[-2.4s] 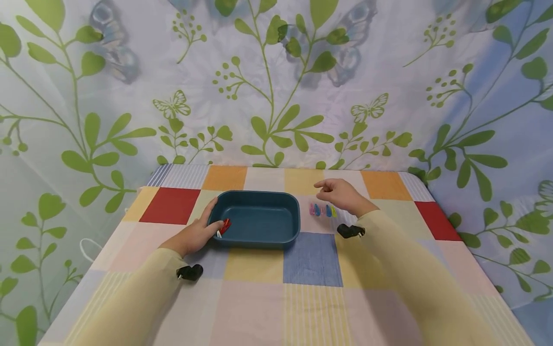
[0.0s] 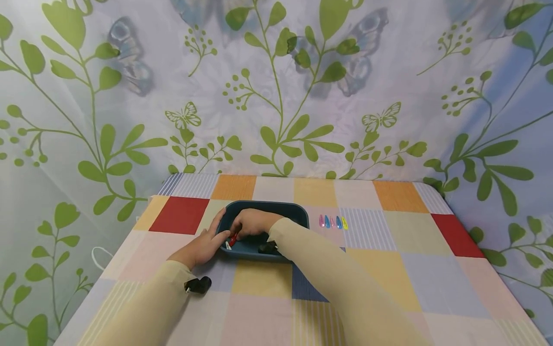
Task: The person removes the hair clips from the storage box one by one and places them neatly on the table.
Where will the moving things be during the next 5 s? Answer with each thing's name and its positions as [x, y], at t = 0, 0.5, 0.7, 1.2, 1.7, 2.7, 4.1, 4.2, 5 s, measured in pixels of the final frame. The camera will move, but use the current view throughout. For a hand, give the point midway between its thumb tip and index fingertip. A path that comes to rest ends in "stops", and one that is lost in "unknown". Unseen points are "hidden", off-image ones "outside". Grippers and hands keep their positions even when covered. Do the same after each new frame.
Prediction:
dark red hair clip: [235, 236] [236, 235] [236, 235] [235, 235] [235, 236] [240, 216] [323, 203] [330, 204] [347, 205]
right hand: [237, 239] [239, 237] [238, 236] [239, 235] [241, 235] [242, 216] [325, 200] [331, 201] [352, 204]

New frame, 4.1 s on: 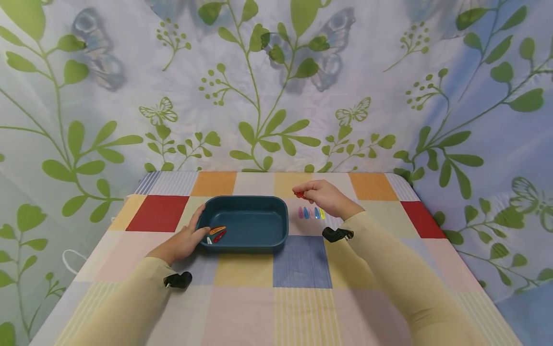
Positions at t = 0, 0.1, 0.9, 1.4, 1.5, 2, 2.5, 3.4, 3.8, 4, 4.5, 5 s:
dark red hair clip: [300, 194] [306, 195] [323, 196] [330, 195] [332, 196] [335, 200] [331, 210] [327, 212] stops
right hand: [302, 192] [308, 192] [328, 195] [336, 194] [337, 195] [336, 202] [334, 210] stops

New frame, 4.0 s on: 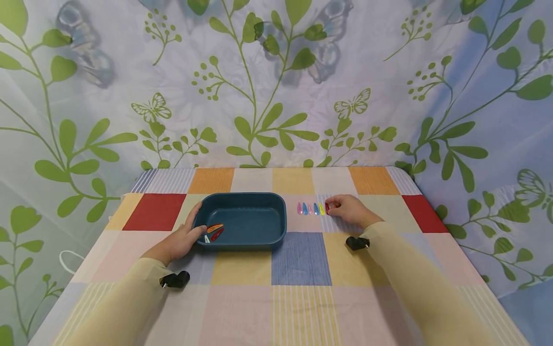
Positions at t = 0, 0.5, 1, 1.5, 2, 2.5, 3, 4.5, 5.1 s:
right hand: [331, 208] [331, 209] [330, 209] [330, 210] [332, 208] [332, 207] [333, 204] [220, 213] [212, 227]

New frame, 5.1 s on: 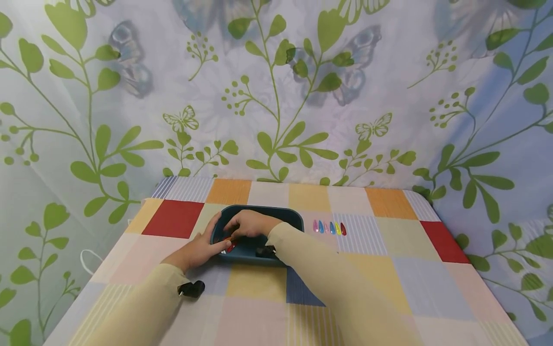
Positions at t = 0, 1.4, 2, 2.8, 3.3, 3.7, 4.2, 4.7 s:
orange hair clip: [230, 239] [230, 237] [229, 236] [229, 232] [236, 219] [259, 211] [284, 210] [309, 204]
right hand: [231, 236] [232, 239] [231, 237] [231, 233] [238, 221] [260, 211] [289, 207] [313, 203]

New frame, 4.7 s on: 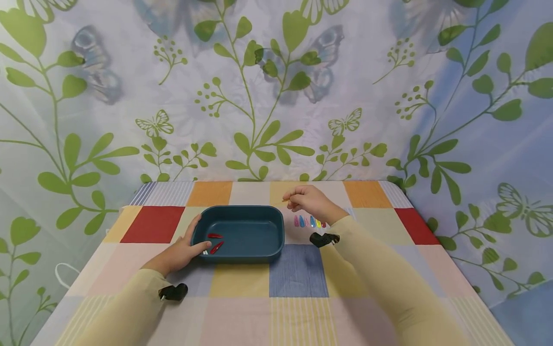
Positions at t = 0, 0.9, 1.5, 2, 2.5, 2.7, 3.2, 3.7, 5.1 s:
orange hair clip: [286, 200] [322, 199] [333, 206] [333, 218] stops
right hand: [290, 199] [324, 198] [335, 207] [337, 216] [333, 220] stops

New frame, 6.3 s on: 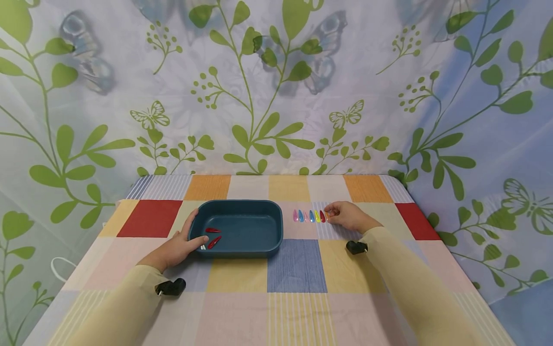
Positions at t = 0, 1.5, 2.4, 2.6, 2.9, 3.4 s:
right hand: [331, 217] [291, 195] [223, 214] [218, 218] [214, 223] [211, 230]

